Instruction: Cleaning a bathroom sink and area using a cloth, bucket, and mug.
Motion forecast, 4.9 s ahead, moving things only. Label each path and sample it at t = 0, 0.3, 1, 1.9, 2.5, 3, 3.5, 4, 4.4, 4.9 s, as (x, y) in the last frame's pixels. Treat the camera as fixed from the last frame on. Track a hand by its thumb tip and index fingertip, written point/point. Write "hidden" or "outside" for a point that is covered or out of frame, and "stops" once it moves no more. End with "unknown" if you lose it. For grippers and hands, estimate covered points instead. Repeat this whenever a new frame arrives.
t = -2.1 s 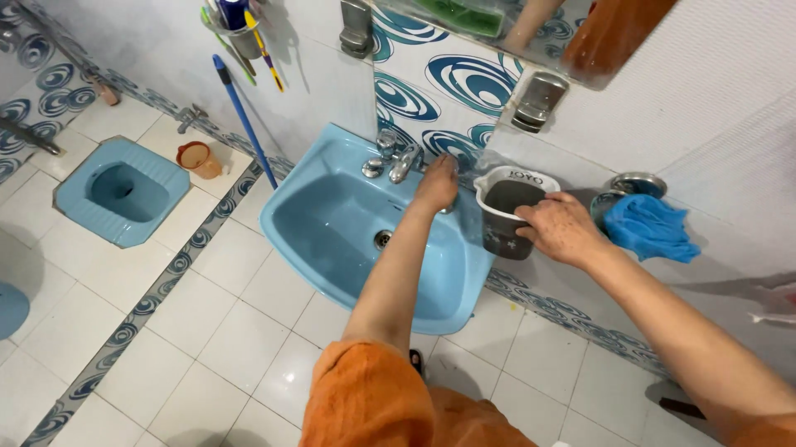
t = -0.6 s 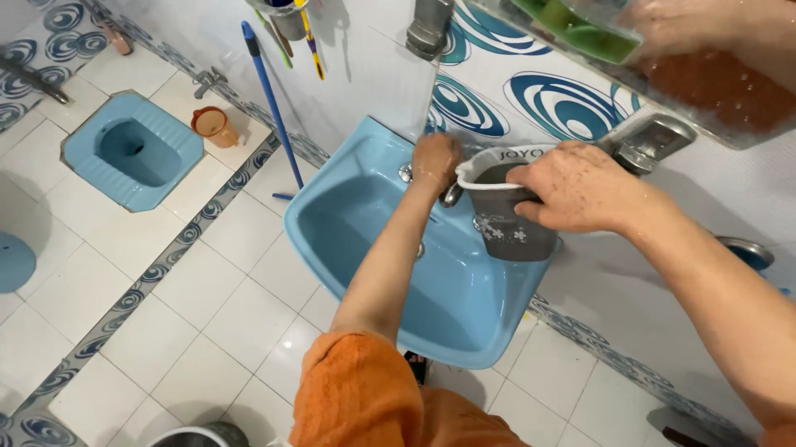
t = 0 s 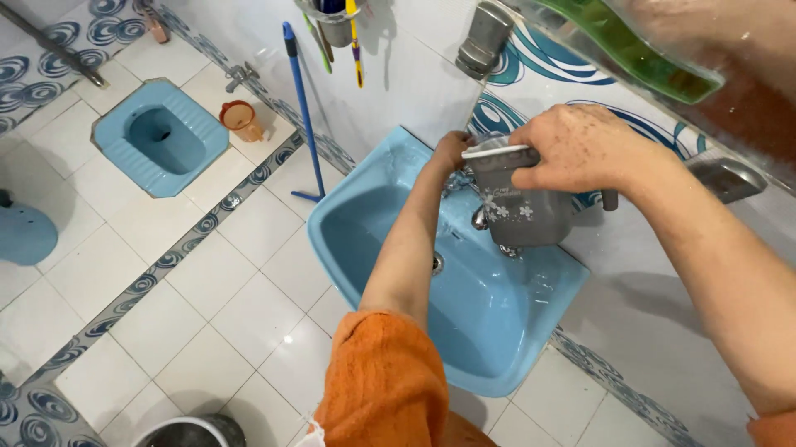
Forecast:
grey plastic mug with white rim: (522, 196) (462, 190) (383, 335) (563, 278) (504, 283) outside outside outside outside outside
left hand: (476, 144)/(471, 141) (418, 130)/(421, 123) (371, 239)/(371, 238) (530, 204)/(534, 204) (434, 314)/(442, 311) outside outside outside outside outside
right hand: (525, 179)/(520, 156) (453, 176)/(452, 152) (376, 326)/(374, 304) (551, 219)/(543, 221) (553, 257)/(539, 258) outside outside outside outside outside

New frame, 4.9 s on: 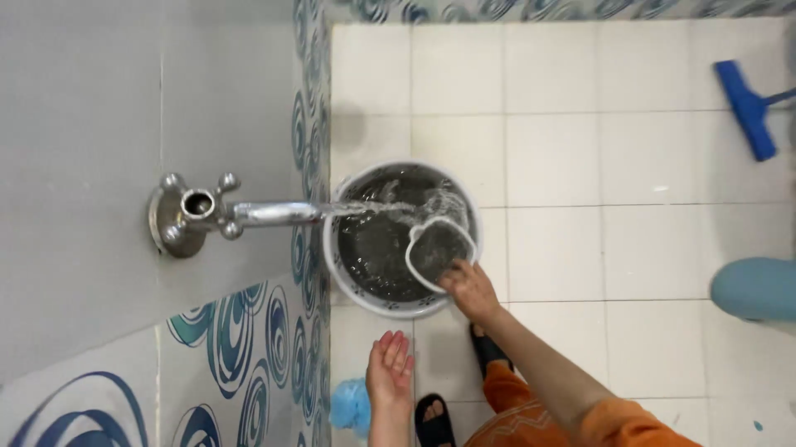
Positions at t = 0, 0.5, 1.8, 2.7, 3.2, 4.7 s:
grey plastic mug with white rim: (439, 255) (597, 372) outside outside outside outside
left hand: (375, 344)/(390, 332) (539, 306)/(531, 292) (710, 354)/(692, 335) outside outside outside
right hand: (455, 292)/(443, 280) (597, 416)/(598, 397) outside outside outside unknown

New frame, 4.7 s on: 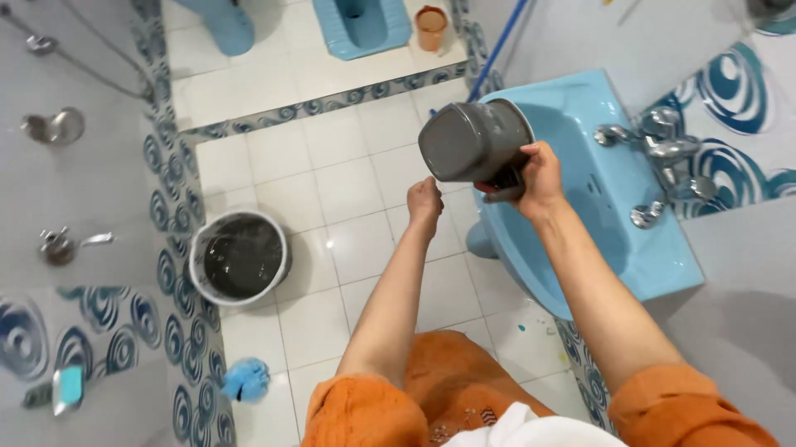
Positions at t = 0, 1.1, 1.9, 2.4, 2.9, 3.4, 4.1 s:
grey plastic mug with white rim: (474, 142) (296, 293) (277, 278) (291, 284) (407, 250) (585, 214) (688, 167)
left hand: (431, 177)/(437, 193) (248, 326)/(258, 325) (251, 334)/(263, 334) (246, 299)/(260, 297) (392, 239)/(405, 220) (563, 187)/(588, 169) (633, 135)/(632, 126)
right hand: (527, 147)/(492, 143) (290, 296)/(296, 297) (288, 290)/(285, 288) (307, 299)/(300, 300) (413, 290)/(409, 284) (639, 226)/(624, 230) (751, 186)/(730, 188)

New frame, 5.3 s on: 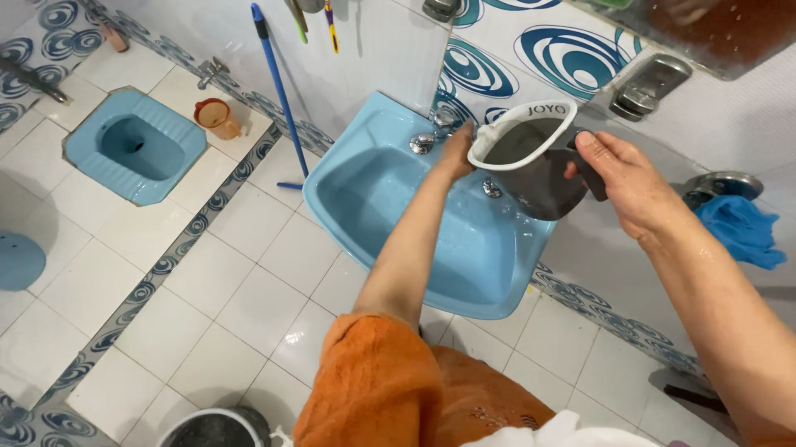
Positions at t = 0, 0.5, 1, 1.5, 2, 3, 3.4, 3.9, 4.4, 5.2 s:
grey plastic mug with white rim: (532, 159) (556, 175) (601, 152) (618, 178) (690, 223) (584, 220) (453, 436) outside outside outside
left hand: (485, 152)/(476, 130) (475, 157)/(482, 157) (464, 137)/(468, 146) (445, 153)/(445, 150) (538, 220)/(537, 223) (444, 235)/(447, 242) outside outside outside outside
right hand: (585, 136)/(568, 152) (612, 135)/(593, 150) (624, 110)/(611, 122) (639, 131)/(624, 147) (704, 186)/(702, 203) (574, 299)/(576, 257) outside/(437, 415) outside outside outside

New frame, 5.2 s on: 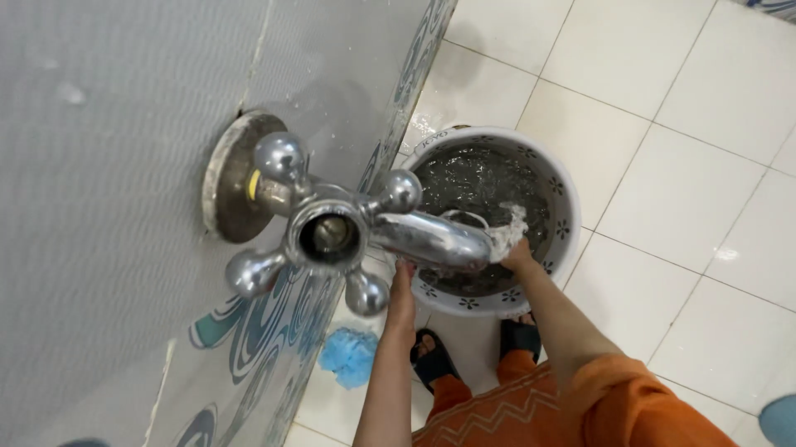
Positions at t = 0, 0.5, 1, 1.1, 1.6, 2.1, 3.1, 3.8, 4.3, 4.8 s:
grey plastic mug with white rim: (470, 232) (510, 360) outside outside hidden hidden hidden hidden outside outside
left hand: (397, 264)/(401, 268) (410, 324)/(430, 306) outside outside unknown
right hand: (483, 260)/(480, 253) (558, 390)/(544, 370) outside outside unknown

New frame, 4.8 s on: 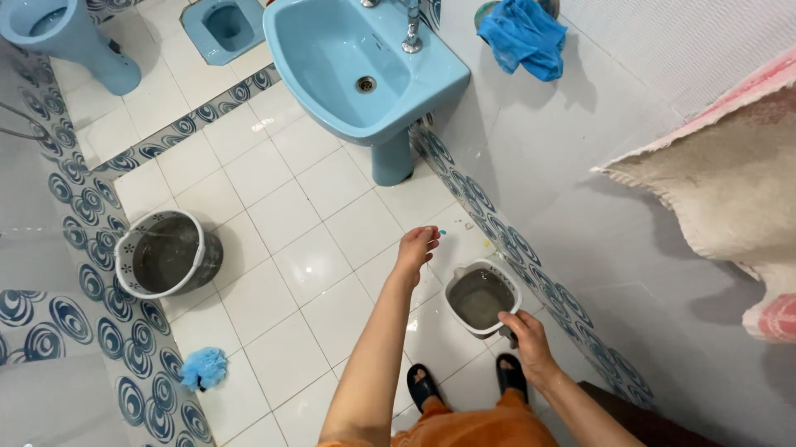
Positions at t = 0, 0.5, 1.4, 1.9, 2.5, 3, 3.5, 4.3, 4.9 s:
grey plastic mug with white rim: (481, 298) (491, 294) (504, 211) (503, 311) (467, 189) (491, 307) (474, 228) (494, 222) (478, 254)
left hand: (430, 231)/(438, 232) (447, 253)/(450, 252) (440, 244)/(446, 243) (443, 243)/(449, 243) (436, 245)/(442, 244) (440, 247)/(446, 246) (435, 199)/(422, 190) (437, 126)/(436, 123) (414, 205)/(412, 213)
right hand: (504, 316)/(502, 324) (508, 308)/(500, 307) (515, 228)/(507, 221) (504, 308)/(500, 309) (480, 215)/(474, 208) (497, 313)/(496, 318) (482, 244)/(480, 245) (511, 244)/(511, 241) (485, 258)/(486, 267)

